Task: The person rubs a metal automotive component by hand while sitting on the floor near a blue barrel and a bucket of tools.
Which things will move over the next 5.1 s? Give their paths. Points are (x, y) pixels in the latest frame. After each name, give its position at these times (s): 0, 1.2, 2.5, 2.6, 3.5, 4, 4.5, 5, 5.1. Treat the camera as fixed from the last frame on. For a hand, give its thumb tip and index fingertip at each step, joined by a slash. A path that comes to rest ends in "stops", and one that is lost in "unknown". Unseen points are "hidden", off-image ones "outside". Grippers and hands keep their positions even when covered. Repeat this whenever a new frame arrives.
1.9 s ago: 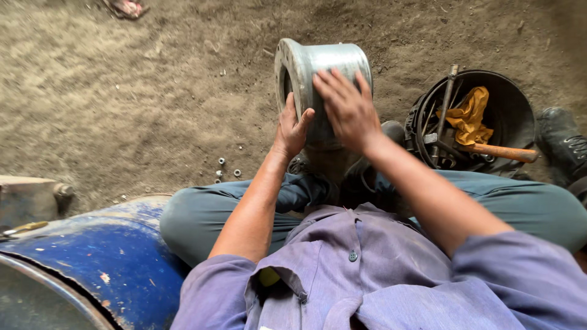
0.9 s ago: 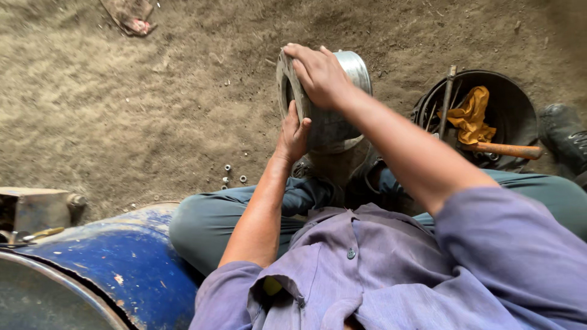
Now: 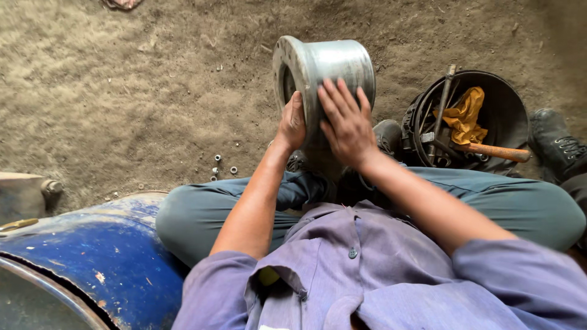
right hand: (322, 122)/(321, 90) (331, 59)/(332, 34) (337, 48)/(342, 32) (339, 55)/(344, 35) (342, 106)/(356, 72) (336, 56)/(343, 35) (341, 61)/(351, 38) (339, 127)/(349, 92) (345, 104)/(349, 72)

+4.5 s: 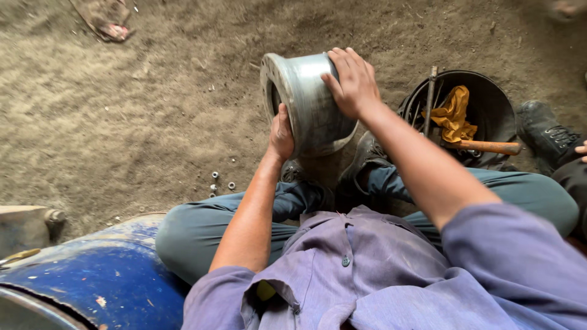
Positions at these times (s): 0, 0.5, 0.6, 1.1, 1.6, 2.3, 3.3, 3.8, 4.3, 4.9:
right hand: (323, 73)/(332, 50) (327, 137)/(333, 102) (330, 114)/(331, 83) (328, 123)/(327, 93) (308, 82)/(303, 61) (303, 83)/(297, 62) (314, 110)/(310, 83) (324, 119)/(325, 89) (328, 90)/(330, 65) (324, 84)/(329, 60)

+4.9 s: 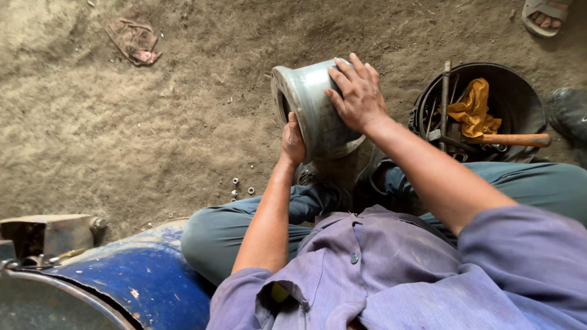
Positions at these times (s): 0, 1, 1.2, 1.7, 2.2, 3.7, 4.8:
left hand: (291, 115)/(313, 114) (291, 108)/(314, 115) (292, 107)/(317, 117) (324, 120)/(289, 100) (321, 122)/(298, 106) stops
right hand: (327, 90)/(331, 67) (332, 122)/(338, 87) (332, 103)/(337, 74) (337, 120)/(347, 84) (324, 70)/(330, 57) (330, 87)/(346, 58) (330, 81)/(348, 54)

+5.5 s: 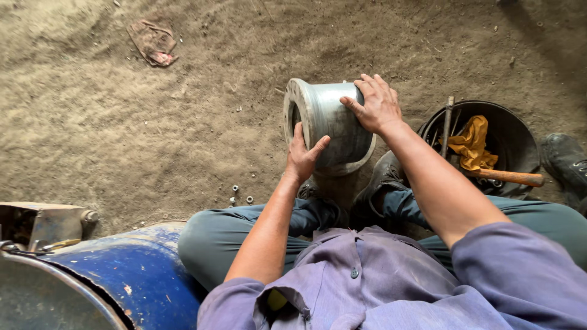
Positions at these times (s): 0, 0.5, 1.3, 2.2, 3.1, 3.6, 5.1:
small dark sandpaper piece: (359, 93) (358, 94) (356, 96) hidden hidden (372, 107) (355, 101)
right hand: (341, 100)/(359, 79) (347, 129)/(366, 98) (340, 104)/(354, 81) (348, 121)/(367, 92) (353, 118)/(367, 93) (352, 133)/(368, 104) (338, 120)/(351, 92)

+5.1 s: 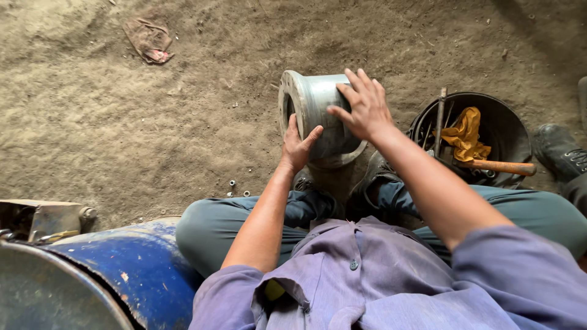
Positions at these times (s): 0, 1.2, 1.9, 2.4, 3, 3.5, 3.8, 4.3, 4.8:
flanged metal cylinder hub: (324, 115) (325, 114) (311, 99) (305, 104) (303, 106) (306, 103) stops
small dark sandpaper piece: (345, 91) (345, 103) (336, 86) hidden hidden hidden hidden hidden (322, 91)
left hand: (321, 128)/(308, 114) (314, 103)/(305, 108) (313, 99)/(301, 100) (308, 103)/(296, 100) (307, 106)/(300, 102) (312, 106)/(301, 104) stops
right hand: (329, 110)/(342, 82) (345, 132)/(341, 104) (329, 123)/(339, 83) (324, 76)/(327, 63) (326, 66)/(329, 66) (328, 127)/(341, 87) (319, 78)/(325, 66) (325, 81)/(326, 69) (315, 134)/(323, 94)

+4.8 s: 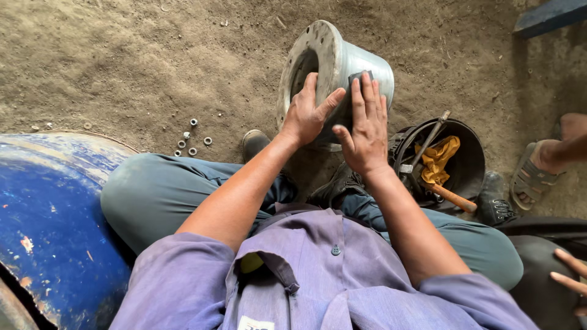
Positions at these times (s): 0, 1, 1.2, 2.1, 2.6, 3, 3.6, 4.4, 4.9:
flanged metal cylinder hub: (334, 82) (337, 88) (337, 87) (339, 84) (340, 88) (343, 91) (339, 86) stops
small dark sandpaper piece: (360, 79) hidden hidden hidden hidden hidden hidden hidden (341, 84)
left hand: (341, 93)/(324, 80) (323, 82)/(323, 86) (326, 81)/(322, 76) (338, 96)/(327, 83) (336, 90)/(325, 79) (338, 91)/(325, 74) (316, 87)/(311, 78) (316, 86)/(316, 77) (321, 90)/(322, 77)
right hand: (333, 126)/(358, 81) (342, 52)/(345, 29) (337, 101)/(357, 63) (330, 131)/(362, 90) (336, 108)/(353, 74) (353, 64)/(352, 40) (336, 91)/(344, 55) (324, 59)/(330, 26) (322, 130)/(330, 93)

